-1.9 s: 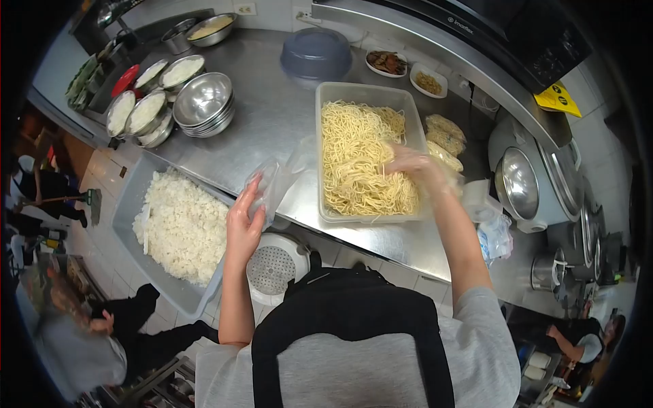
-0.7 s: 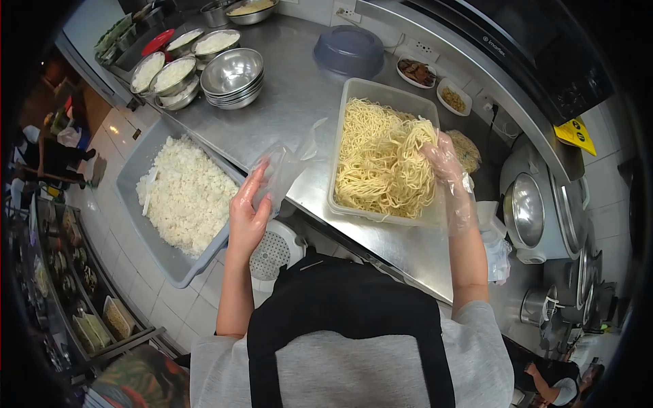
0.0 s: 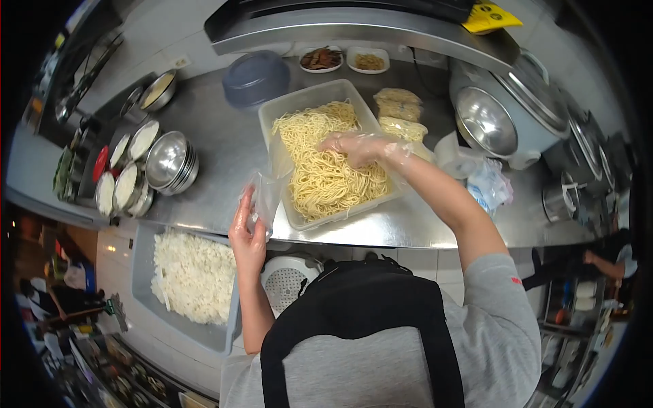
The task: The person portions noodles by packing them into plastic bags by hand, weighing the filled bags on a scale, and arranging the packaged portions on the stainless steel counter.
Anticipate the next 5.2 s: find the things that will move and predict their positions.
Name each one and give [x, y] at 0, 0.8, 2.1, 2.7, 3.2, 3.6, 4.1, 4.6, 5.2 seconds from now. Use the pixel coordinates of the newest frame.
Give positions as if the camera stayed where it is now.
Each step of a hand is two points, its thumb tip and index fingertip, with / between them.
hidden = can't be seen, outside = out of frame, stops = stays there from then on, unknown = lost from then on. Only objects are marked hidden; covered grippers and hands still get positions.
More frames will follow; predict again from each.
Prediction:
clear plastic bag: [264, 200] [247, 196] [238, 186] [232, 191] [231, 197] [231, 201] [230, 206] [233, 202] [216, 220]
large handful of yellow noodles: [335, 163] [330, 158] [341, 127] [338, 64] [333, 105] [330, 131] [328, 156] [322, 125] [326, 43]
left hand: [260, 219]/[250, 189] [248, 219]/[235, 190] [240, 212]/[228, 181] [236, 216]/[223, 186] unknown
right hand: [351, 162]/[324, 141] [341, 165]/[332, 137] [361, 121]/[355, 103] outside/[323, 3] unknown

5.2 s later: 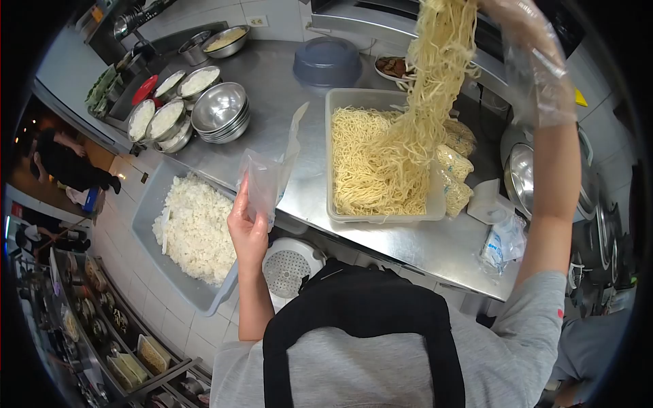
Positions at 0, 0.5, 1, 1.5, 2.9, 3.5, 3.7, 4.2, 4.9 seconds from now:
clear plastic bag: [262, 184] [254, 185] [266, 186] [264, 195] [267, 185] [249, 187] [247, 186] [252, 176] [267, 165]
large handful of yellow noodles: [439, 63] [446, 54] [379, 164] [396, 107] [398, 152] [437, 99] [456, 54] [450, 41] [431, 40]
left hand: [261, 211]/[252, 177] [256, 214]/[244, 181] [261, 215]/[249, 180] [261, 224]/[248, 190] [264, 214]/[252, 178] [250, 217]/[236, 183] [248, 216]/[234, 183] [253, 207]/[239, 172] [267, 197]/[256, 160]

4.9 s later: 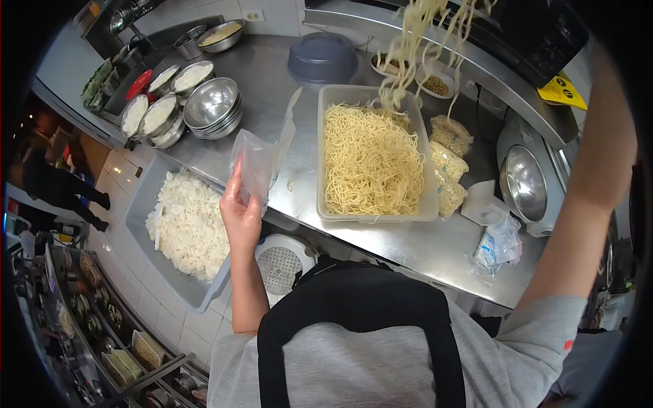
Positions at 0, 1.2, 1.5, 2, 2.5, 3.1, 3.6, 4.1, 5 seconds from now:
clear plastic bag: [255, 163] [285, 86] [327, 86] [362, 91] [370, 105] [351, 40] [346, 84] [343, 113] [367, 112]
large handful of yellow noodles: [426, 37] [441, 60] [439, 75] [381, 134] [367, 141] [374, 45] [368, 92] [363, 123] [366, 119]
left hand: [255, 196]/[245, 158] [275, 111]/[265, 78] [311, 107]/[318, 75] [365, 138]/[389, 102] [354, 126]/[363, 86] outside unknown
right hand: [554, 15]/outside [462, 33]/outside [457, 53]/[455, 25] [391, 113]/[376, 106] [356, 119]/[349, 106] [386, 177]/[382, 162] unknown

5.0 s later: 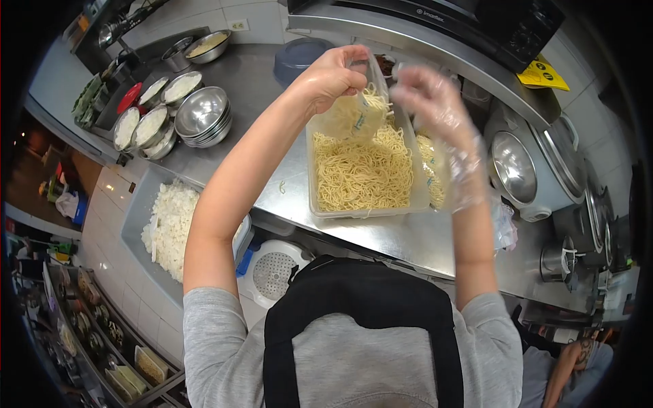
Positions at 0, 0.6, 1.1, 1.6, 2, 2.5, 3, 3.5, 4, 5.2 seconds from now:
clear plastic bag: [351, 108] [344, 92] [342, 62] [377, 122] [455, 140] [535, 162] [531, 187] [528, 177] [501, 135] [335, 175]
large handful of yellow noodles: [351, 114] [342, 100] [341, 69] [376, 130] [451, 146] [529, 168] [527, 194] [524, 183] [499, 141] [332, 186]
left hand: [360, 88]/[367, 54] [359, 63]/[352, 32] [350, 27]/[361, 1] [376, 92]/[397, 62] [472, 109]/[492, 82] [555, 141]/[560, 121] [534, 189]/[541, 160] [536, 170]/[546, 153] [513, 80]/[515, 45] [334, 151]/[341, 113]
right hand: [389, 100]/[395, 82] [397, 108]/[396, 107] [391, 91]/[394, 102] [380, 84]/[387, 80] [515, 157]/[499, 126] [563, 232]/[558, 222] [544, 238]/[538, 230] [538, 228]/[531, 220] [405, 185]/[401, 176] unknown

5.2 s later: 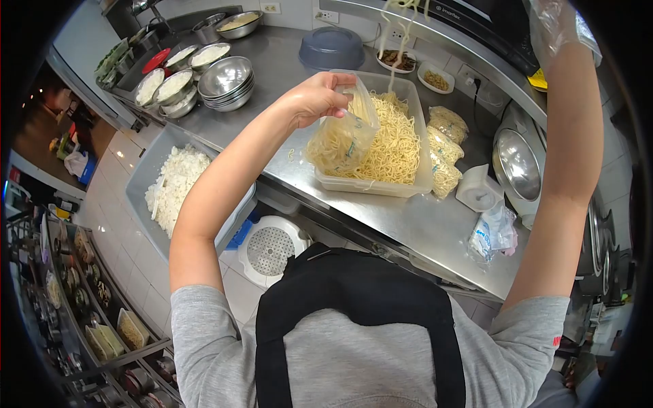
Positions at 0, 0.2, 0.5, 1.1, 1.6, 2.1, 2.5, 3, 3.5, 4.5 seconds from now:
clear plastic bag: [343, 135] [342, 132] [340, 133] [327, 91] [362, 120] [435, 140] [455, 134] [476, 159] [551, 166] [536, 195]
large handful of yellow noodles: [339, 145] [338, 143] [335, 144] [324, 101] [359, 130] [426, 148] [446, 141] [471, 165] [545, 171] [535, 196]
small bunch of yellow noodles: [402, 24] [376, 26] [338, 82] [338, 68] [365, 76] hidden hidden hidden hidden hidden
left hand: [345, 109]/[355, 82] [345, 105]/[354, 80] [335, 102]/[347, 81] [321, 64]/[337, 36] [364, 91]/[379, 68] [439, 114]/[448, 90] [467, 118]/[459, 85] [497, 138]/[499, 104] [581, 133]/[587, 118] [523, 192]/[539, 194]

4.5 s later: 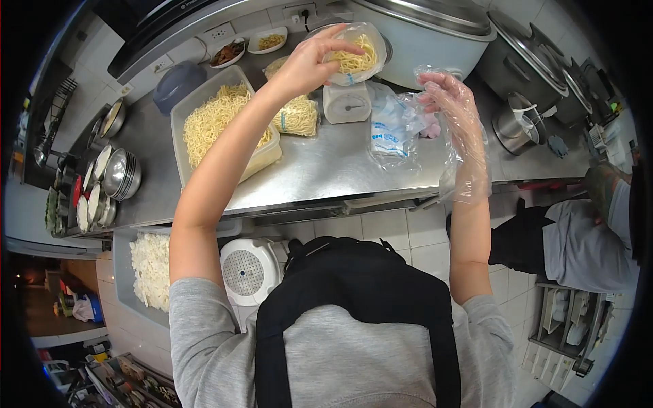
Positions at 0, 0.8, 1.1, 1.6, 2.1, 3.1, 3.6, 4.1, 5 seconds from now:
clear plastic bag: [354, 55] [196, 117] [155, 146] [163, 159] [145, 161] hidden hidden [149, 163] [151, 161]
large handful of yellow noodles: [354, 57] [196, 124] [156, 154] [166, 169] [147, 169] hidden hidden [151, 172] [153, 170]
small bunch of yellow noodles: hidden hidden hidden [163, 82] [201, 109] hidden hidden [84, 137] [154, 144]

